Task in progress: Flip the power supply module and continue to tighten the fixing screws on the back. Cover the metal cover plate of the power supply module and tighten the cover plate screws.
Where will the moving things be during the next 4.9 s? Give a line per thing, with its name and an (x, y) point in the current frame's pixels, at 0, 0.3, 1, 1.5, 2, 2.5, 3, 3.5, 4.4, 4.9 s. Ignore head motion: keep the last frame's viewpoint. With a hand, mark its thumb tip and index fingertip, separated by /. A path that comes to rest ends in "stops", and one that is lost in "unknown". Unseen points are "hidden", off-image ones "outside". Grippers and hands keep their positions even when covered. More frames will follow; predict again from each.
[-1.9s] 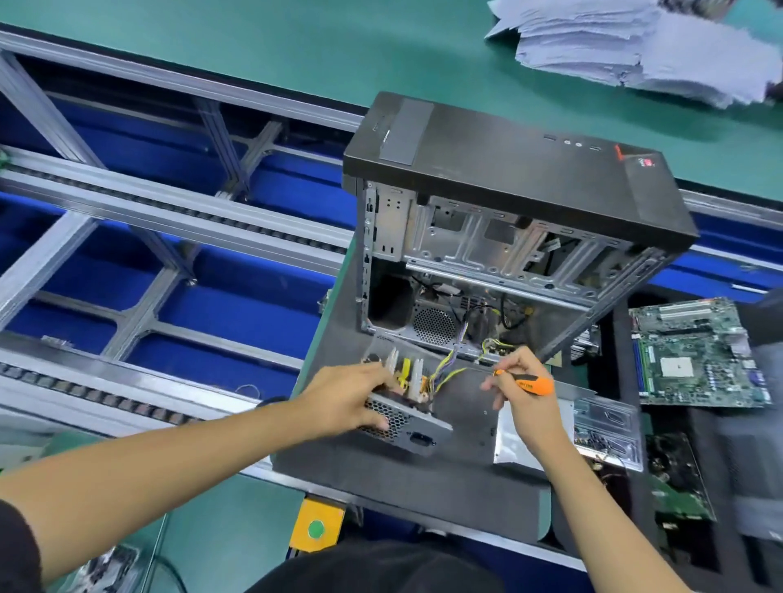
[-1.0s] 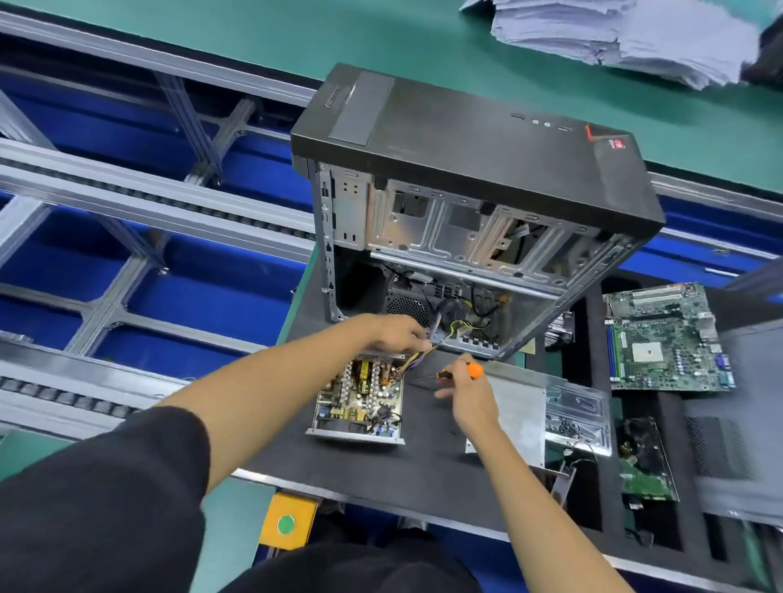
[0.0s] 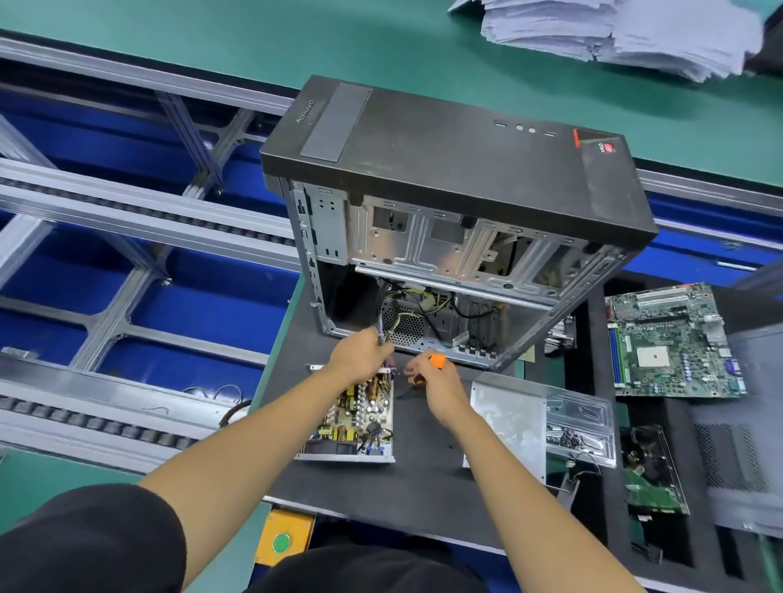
power supply module with circuit board and wires: (355, 418) (358, 427) (364, 432) (365, 431) (363, 429) (351, 452) (351, 452) (351, 452) (343, 461) (343, 456)
silver metal cover plate: (509, 429) (509, 429) (509, 429) (503, 428) (483, 409) (465, 398) (414, 390) (328, 367) (349, 410) (342, 407)
orange-handled screwdriver: (432, 364) (451, 354) (425, 370) (424, 369) (424, 369) (424, 369) (424, 369) (424, 369) hidden hidden
left hand: (387, 344)/(375, 354) (400, 362)/(382, 336) (407, 360)/(374, 347) (398, 351)/(371, 333) (417, 361)/(381, 326) (423, 351)/(422, 339) (374, 370)/(383, 349) (278, 357)/(307, 366) (316, 386)/(308, 378) (312, 384)/(307, 380)
right hand: (411, 364)/(410, 376) (435, 355)/(442, 366) (424, 371)/(435, 361) (523, 385)/(521, 378) (540, 369)/(542, 380) (504, 366)/(509, 374) (383, 424)/(374, 431) (432, 358)/(443, 364) (391, 345)/(392, 361) (409, 351)/(407, 349)

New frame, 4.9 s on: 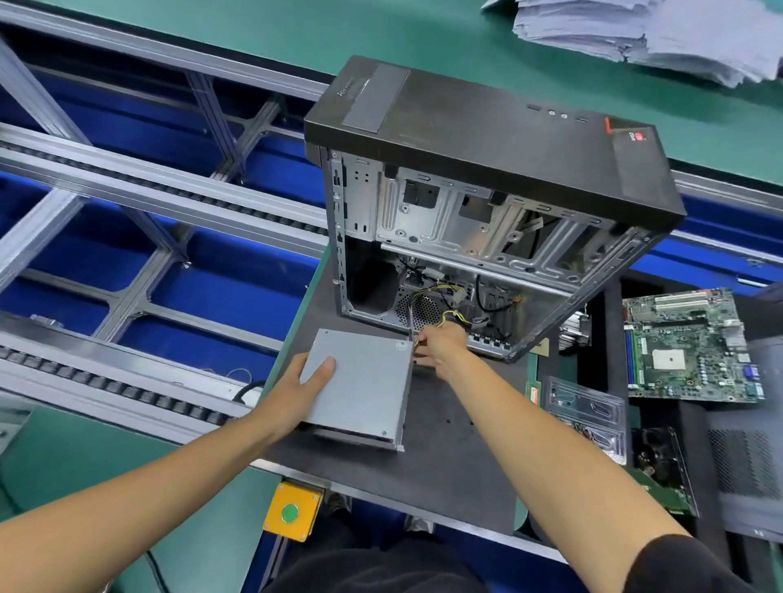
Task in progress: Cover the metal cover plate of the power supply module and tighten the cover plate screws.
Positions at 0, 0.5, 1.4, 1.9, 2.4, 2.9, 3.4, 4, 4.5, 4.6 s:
power supply module with circuit board and wires: (357, 428) (363, 418) (368, 409) (366, 404) (365, 404) (365, 408) (367, 415) (368, 422) (366, 427) (366, 429)
left hand: (332, 355)/(325, 354) (335, 356)/(323, 347) (340, 362)/(323, 363) (335, 366)/(321, 364) (337, 363)/(326, 368) stops
right hand: (425, 335)/(424, 333) (421, 337)/(423, 332) (424, 340)/(424, 332) (424, 330)/(421, 331) (413, 327)/(413, 331) (405, 344)/(402, 335) (403, 343)/(404, 343) (399, 345)/(402, 345) (400, 352)/(398, 346) (399, 356)/(395, 345)

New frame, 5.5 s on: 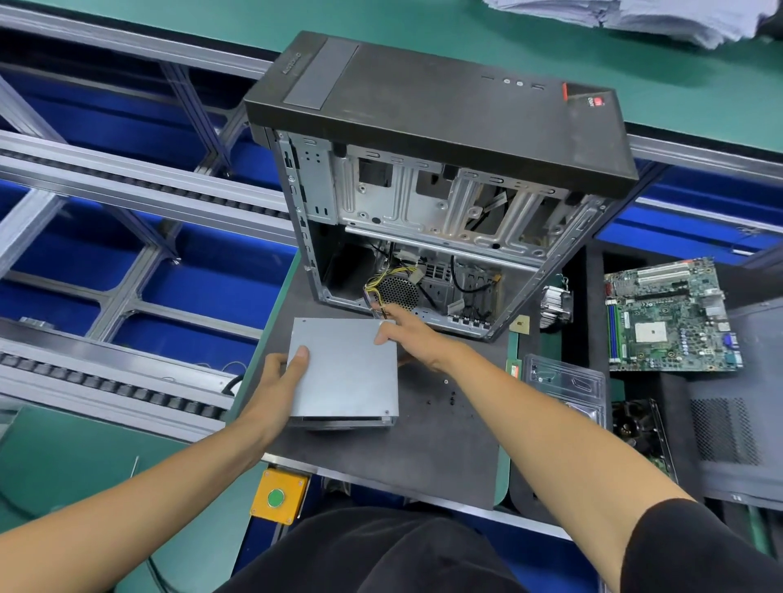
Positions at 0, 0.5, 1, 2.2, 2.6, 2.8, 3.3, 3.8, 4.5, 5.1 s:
power supply module with circuit board and wires: (343, 410) (346, 410) (345, 392) (343, 387) stops
silver metal cover plate: (344, 368) (351, 363) (347, 373) (343, 381) (344, 383) (345, 382) (350, 383) stops
left hand: (300, 344)/(301, 362) (303, 343)/(304, 357) (300, 354)/(301, 361) (306, 365)/(308, 379) (308, 369)/(312, 382) (322, 371)/(284, 340) (363, 433)/(401, 363) (368, 433)/(399, 366) (368, 429)/(402, 362) (374, 432)/(401, 363)
right hand: (373, 341)/(367, 316) (382, 339)/(371, 314) (375, 348)/(369, 314) (393, 321)/(379, 315) (398, 310)/(390, 319) (409, 324)/(389, 320) (398, 336)/(383, 318) (395, 333)/(380, 318) (396, 335)/(381, 318) (398, 342)/(392, 333)

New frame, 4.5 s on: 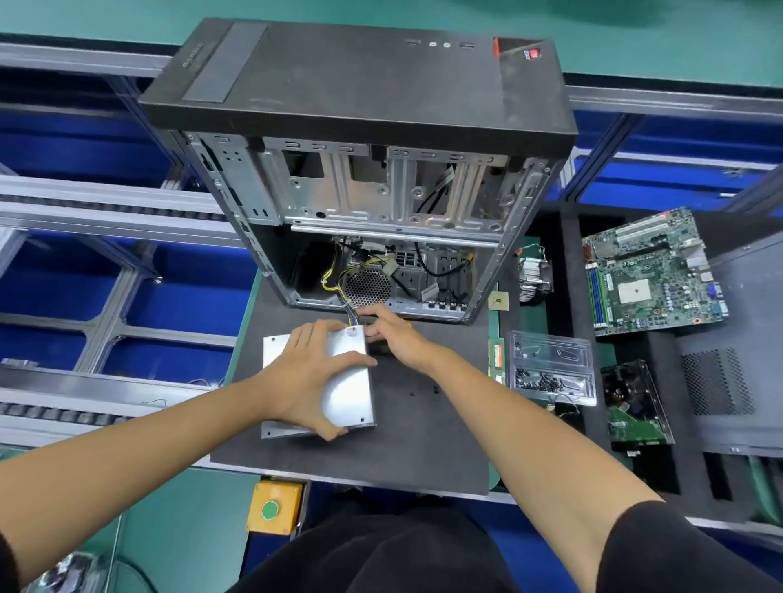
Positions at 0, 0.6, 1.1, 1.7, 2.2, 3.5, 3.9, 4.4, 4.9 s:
power supply module with circuit board and wires: (321, 386) (323, 388) (320, 390) (320, 391) (323, 393) (348, 378) (343, 380) (332, 384) (333, 384)
silver metal cover plate: (323, 381) (325, 383) (323, 386) (320, 388) (323, 391) (348, 373) (344, 375) (333, 379) (332, 380)
left hand: (346, 432)/(374, 358) (352, 434)/(375, 359) (354, 435)/(367, 362) (341, 442)/(360, 366) (346, 440)/(360, 364) (351, 433)/(334, 347) (351, 434)/(349, 362) (340, 435)/(334, 377) (351, 431)/(337, 370)
right hand: (368, 331)/(351, 315) (371, 338)/(366, 328) (364, 361)/(361, 380) (379, 376)/(380, 391) (376, 368)/(374, 386) (375, 349)/(377, 352) (370, 351)/(360, 345) (354, 358)/(344, 340) (352, 349)/(340, 335)

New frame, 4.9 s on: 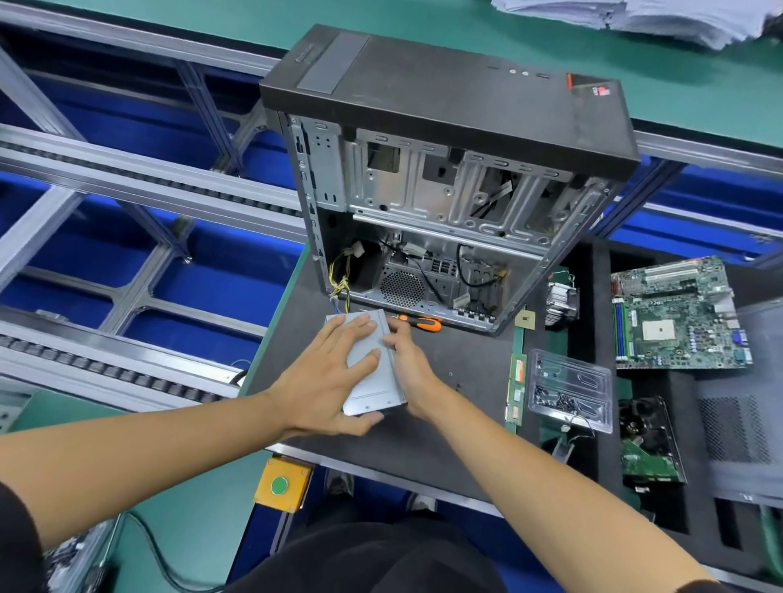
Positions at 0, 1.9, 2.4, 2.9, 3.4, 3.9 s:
power supply module with circuit board and wires: (366, 367) (398, 360) (384, 364) (346, 354) (351, 359) (353, 355)
silver metal cover plate: (366, 363) (399, 358) (385, 361) (343, 350) (349, 354) (350, 351)
left hand: (380, 412)/(372, 355) (411, 325)/(397, 306) (367, 366)/(353, 353) (364, 360)/(346, 329) (343, 363)/(347, 331) (363, 394)/(349, 334)
right hand: (387, 338)/(378, 323) (430, 323)/(408, 331) (418, 367)/(409, 364) (369, 341)/(378, 291) (379, 351)/(385, 315) (379, 348)/(392, 304)

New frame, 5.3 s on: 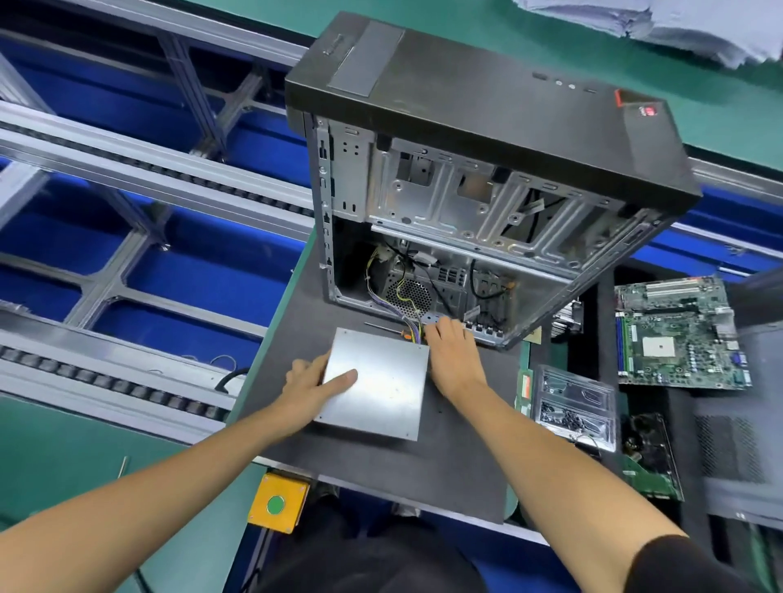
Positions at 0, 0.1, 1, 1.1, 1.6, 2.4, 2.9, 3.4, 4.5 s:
orange-handled screwdriver: (409, 336) (410, 338) (513, 353) (516, 352) (499, 305) (477, 296) (470, 302) (452, 315) (440, 311)
left hand: (351, 371)/(345, 355) (356, 373)/(340, 350) (434, 410)/(444, 399) (436, 405)/(446, 402) (408, 337)/(411, 341) (414, 340)/(413, 332) (420, 342)/(418, 338) (433, 355)/(425, 346) (428, 354)/(419, 351)
right hand: (445, 361)/(432, 335) (445, 354)/(433, 331) (529, 354)/(521, 351) (531, 351)/(524, 350) (513, 308)/(512, 305) (488, 298)/(484, 291) (480, 303)/(479, 297) (462, 317)/(461, 310) (445, 314)/(450, 306)

